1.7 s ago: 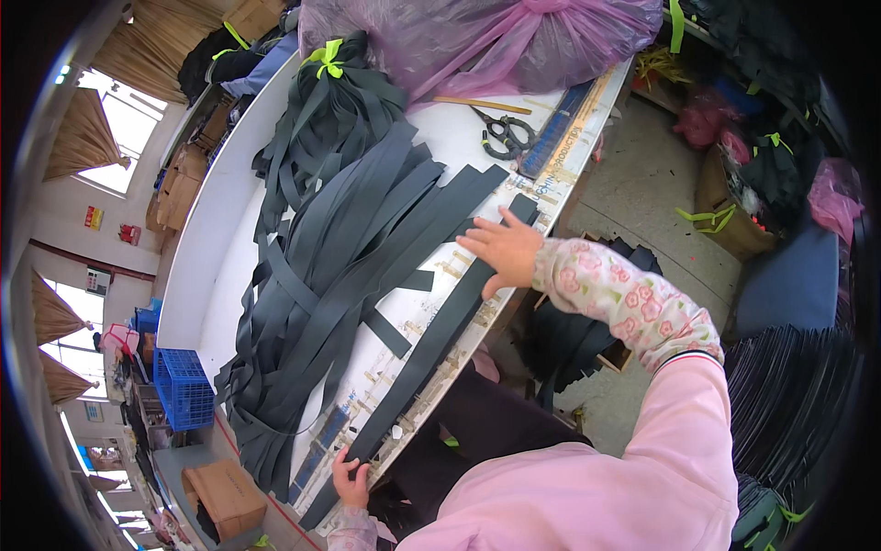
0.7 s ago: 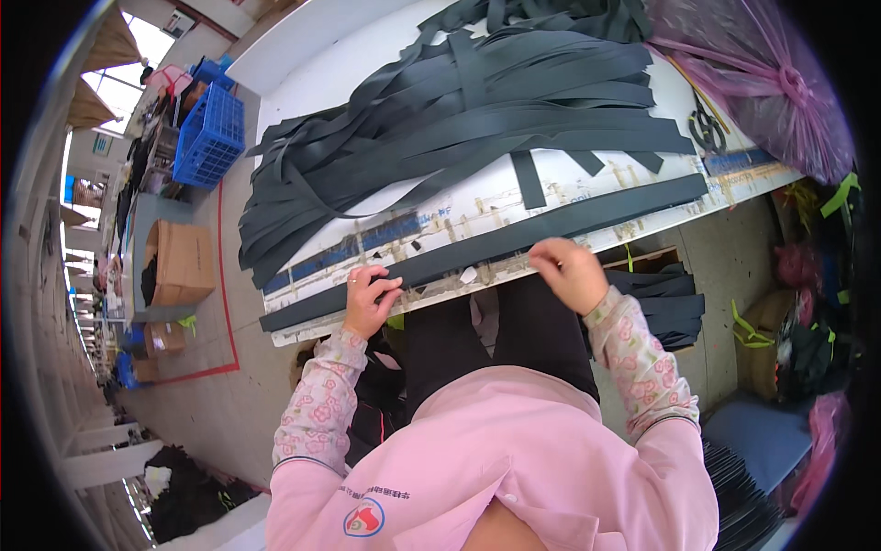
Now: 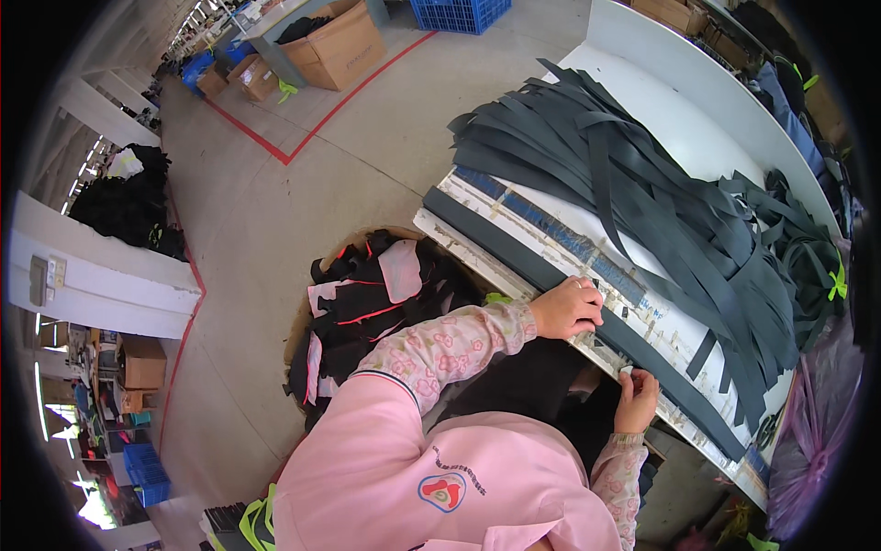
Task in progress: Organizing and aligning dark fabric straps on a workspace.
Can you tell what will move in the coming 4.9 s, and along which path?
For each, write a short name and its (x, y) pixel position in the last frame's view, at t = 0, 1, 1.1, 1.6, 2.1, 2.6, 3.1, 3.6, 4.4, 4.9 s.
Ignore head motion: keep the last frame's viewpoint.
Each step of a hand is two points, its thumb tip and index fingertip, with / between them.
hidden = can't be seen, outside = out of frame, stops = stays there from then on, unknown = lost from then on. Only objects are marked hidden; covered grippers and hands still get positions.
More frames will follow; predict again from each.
stack of dark fabric straps: (613, 331) (601, 314) (600, 313) (608, 323) (632, 344) (628, 343) (640, 355) (623, 336) (636, 344) (601, 315)
small white tailor's chalk: (626, 371) (602, 324) (600, 325) (635, 343) (676, 387) (671, 386) (631, 375) hidden hidden (600, 327)
left hand: (592, 331)/(596, 325) (587, 326)/(592, 318) (586, 326)/(591, 319) (590, 329)/(592, 321) (581, 321)/(583, 311) (578, 318)/(581, 309) (576, 312)/(579, 305) (584, 320)/(586, 310) (577, 292)/(585, 293) (586, 317)/(595, 307)
right hand: (625, 375)/(636, 377) (603, 328)/(608, 324) (600, 328)/(605, 324) (636, 344)/(636, 342) (671, 387)/(672, 386) (665, 384)/(665, 384) (618, 379)/(616, 368) (605, 391)/(616, 356) (677, 328)/(692, 307) (598, 329)/(601, 326)

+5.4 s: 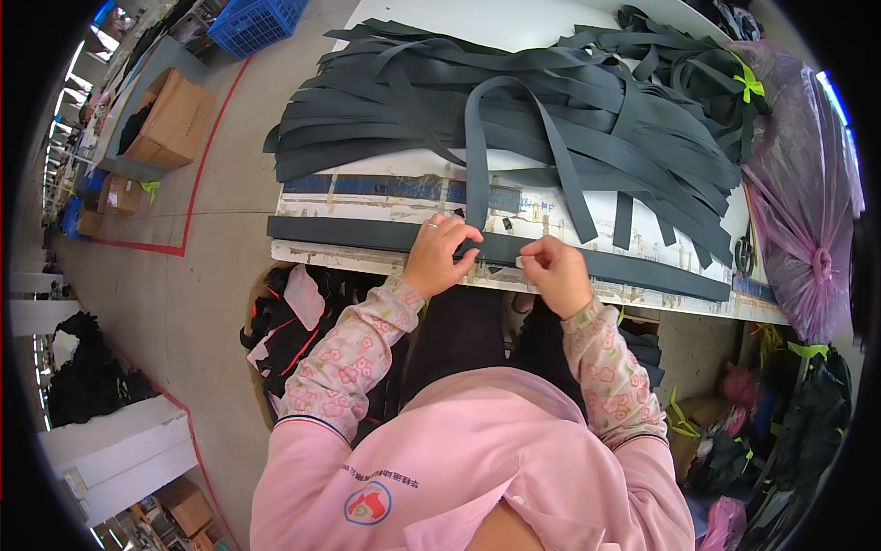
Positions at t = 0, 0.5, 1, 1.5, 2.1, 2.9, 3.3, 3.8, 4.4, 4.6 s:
stack of dark fabric straps: (496, 248) (534, 251) (539, 254) (562, 252) (492, 239) (515, 250) (533, 252) (540, 243) (490, 239) (486, 237)
small white tailor's chalk: (520, 262) (598, 273) (589, 277) (549, 269) (492, 258) (599, 267) (594, 276) (548, 268) (487, 258) (484, 254)
left hand: (473, 253)/(476, 242) (470, 262)/(465, 241) (466, 260)/(461, 241) (454, 245)/(453, 227) (474, 252)/(476, 240) (474, 260)/(473, 242) (473, 262)/(470, 243) (461, 244)/(464, 222) (473, 254)/(479, 238) (473, 255)/(479, 238)
right hand: (527, 260)/(528, 256) (605, 274)/(605, 273) (595, 275)/(595, 273) (525, 300)/(517, 278) (495, 256)/(496, 252) (603, 265)/(603, 263) (601, 273)/(601, 271) (545, 275)/(541, 242) (491, 258)/(492, 253) (488, 253)/(491, 251)

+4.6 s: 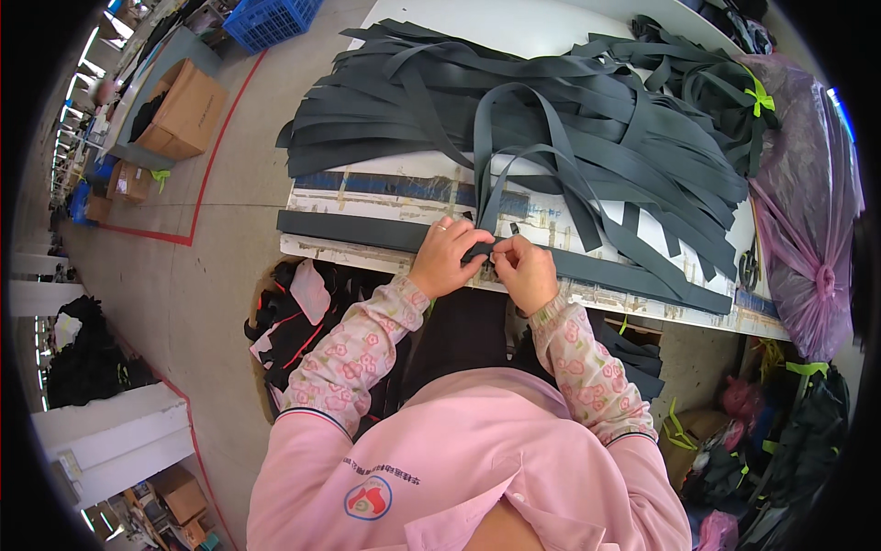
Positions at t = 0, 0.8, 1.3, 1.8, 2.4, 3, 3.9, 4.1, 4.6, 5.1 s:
stack of dark fabric straps: (496, 241) (539, 257) (540, 258) (560, 248) (502, 244) (522, 255) (558, 258) (541, 257) (539, 249) (549, 258)
small white tailor's chalk: (493, 258) (607, 282) (598, 286) (554, 277) (493, 264) (600, 272) (532, 315) hidden hidden hidden
left hand: (482, 258)/(488, 242) (478, 261)/(483, 241) (478, 260)/(482, 242) (467, 243)/(482, 224) (483, 258)/(498, 234) (480, 259)/(495, 237) (470, 249)/(482, 227) (465, 245)/(481, 228) (474, 254)/(488, 232) (469, 253)/(483, 231)
right hand: (497, 257)/(499, 255) (613, 282)/(613, 281) (603, 282)/(604, 282) (542, 280)/(538, 242) (500, 264)/(501, 262) (600, 269)/(600, 268) (540, 304)/(533, 280) (560, 229)/(567, 204) (492, 261)/(493, 259) (492, 257)/(495, 252)

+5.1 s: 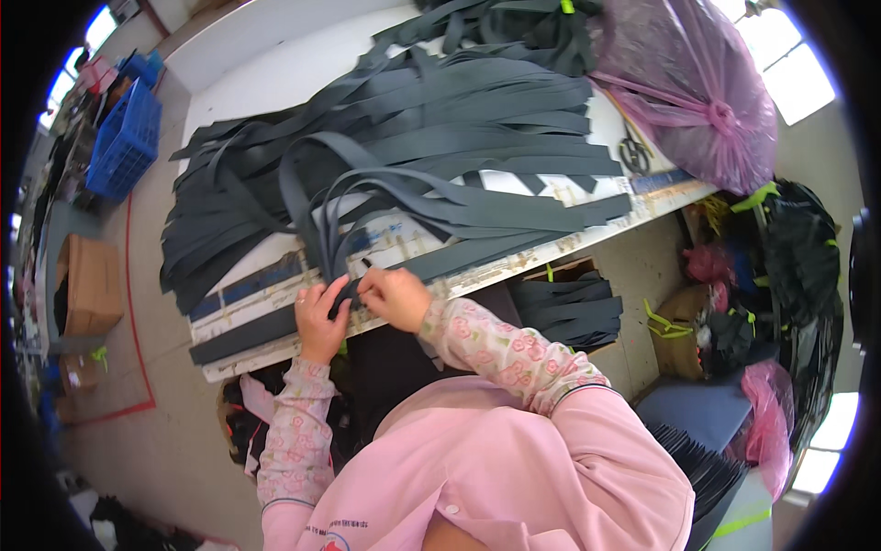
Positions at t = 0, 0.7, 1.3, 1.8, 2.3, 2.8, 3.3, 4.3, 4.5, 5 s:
stack of dark fabric straps: (420, 267) (365, 277) (403, 274) (416, 270) (400, 271) (372, 278) (372, 280) (410, 273) (407, 273) (395, 277)
small white tailor's chalk: hidden (370, 293) (485, 256) (483, 255) (429, 275) (374, 297) (383, 298) (479, 261) (480, 260) (428, 277)
right hand: (367, 295)/(368, 289) (372, 293)/(375, 289) (490, 253)/(491, 251) (484, 257)/(484, 256) (389, 273)/(378, 240) (377, 295)/(377, 289) (391, 289)/(391, 285) (482, 257)/(485, 258) (484, 255)/(486, 254) (405, 281)/(390, 253)

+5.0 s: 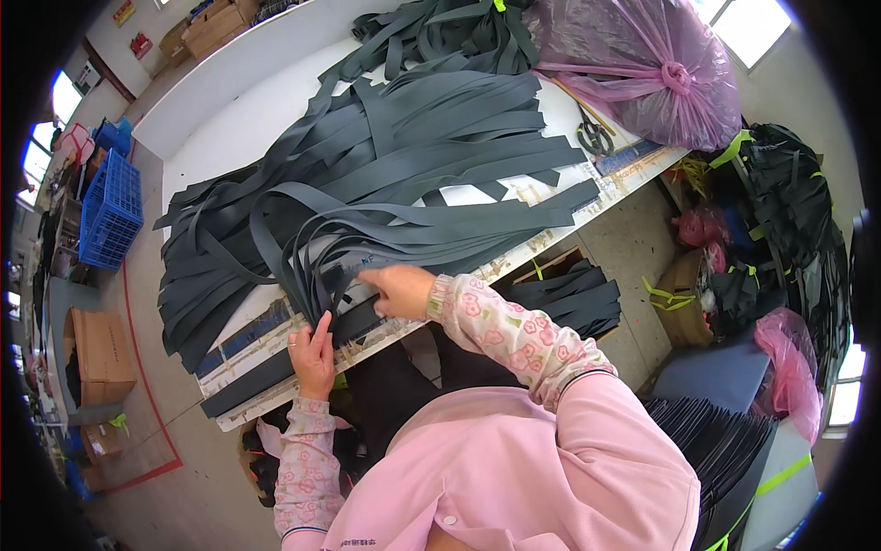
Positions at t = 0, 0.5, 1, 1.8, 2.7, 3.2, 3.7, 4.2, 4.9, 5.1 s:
stack of dark fabric straps: (372, 310) (348, 314) (348, 319) (382, 304) (371, 287) (347, 317) (377, 307) (382, 304) (364, 317) (367, 299)
small white tailor's chalk: (401, 304) (356, 330) (359, 336) (447, 277) (385, 313) (352, 333) (457, 270) (449, 276) (401, 306) (387, 315)
left hand: (330, 336)/(332, 317) (343, 335)/(341, 311) (344, 336)/(341, 312) (350, 344)/(335, 316) (335, 337)/(337, 314) (343, 337)/(341, 311) (351, 343)/(338, 315) (351, 343)/(337, 315) (332, 345)/(338, 321) (342, 338)/(344, 316)
right hand: (381, 312)/(362, 289) (357, 326)/(358, 323) (363, 330)/(365, 327) (449, 273)/(452, 273) (355, 318)/(350, 308) (356, 332)/(357, 329) (460, 268)/(460, 267) (450, 271)/(452, 271) (359, 308)/(349, 289) (359, 324)/(358, 320)

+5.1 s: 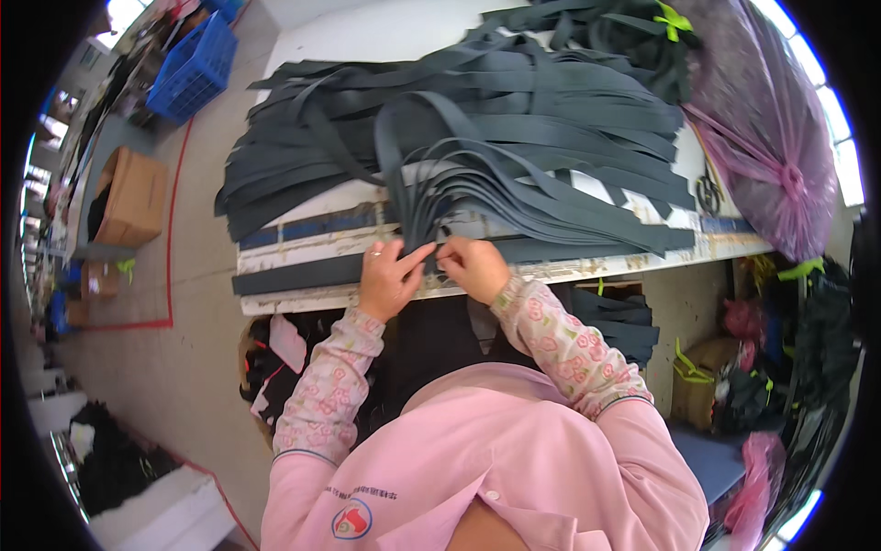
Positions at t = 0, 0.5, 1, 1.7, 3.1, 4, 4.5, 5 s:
stack of dark fabric straps: (461, 241) (434, 250) (466, 255) (480, 247) (467, 253) (459, 252) (438, 247) (436, 255)
small white tailor's chalk: (472, 264) (430, 270) (549, 255) (488, 294) (551, 252) (482, 263) (438, 269) (453, 264)
right hand: (442, 262)/(442, 257) (439, 269)/(439, 266) (553, 255)/(554, 254) (495, 286)/(487, 273) (555, 251)/(555, 249) (464, 257)/(457, 230) (439, 267)/(440, 266) (459, 261)/(457, 258)

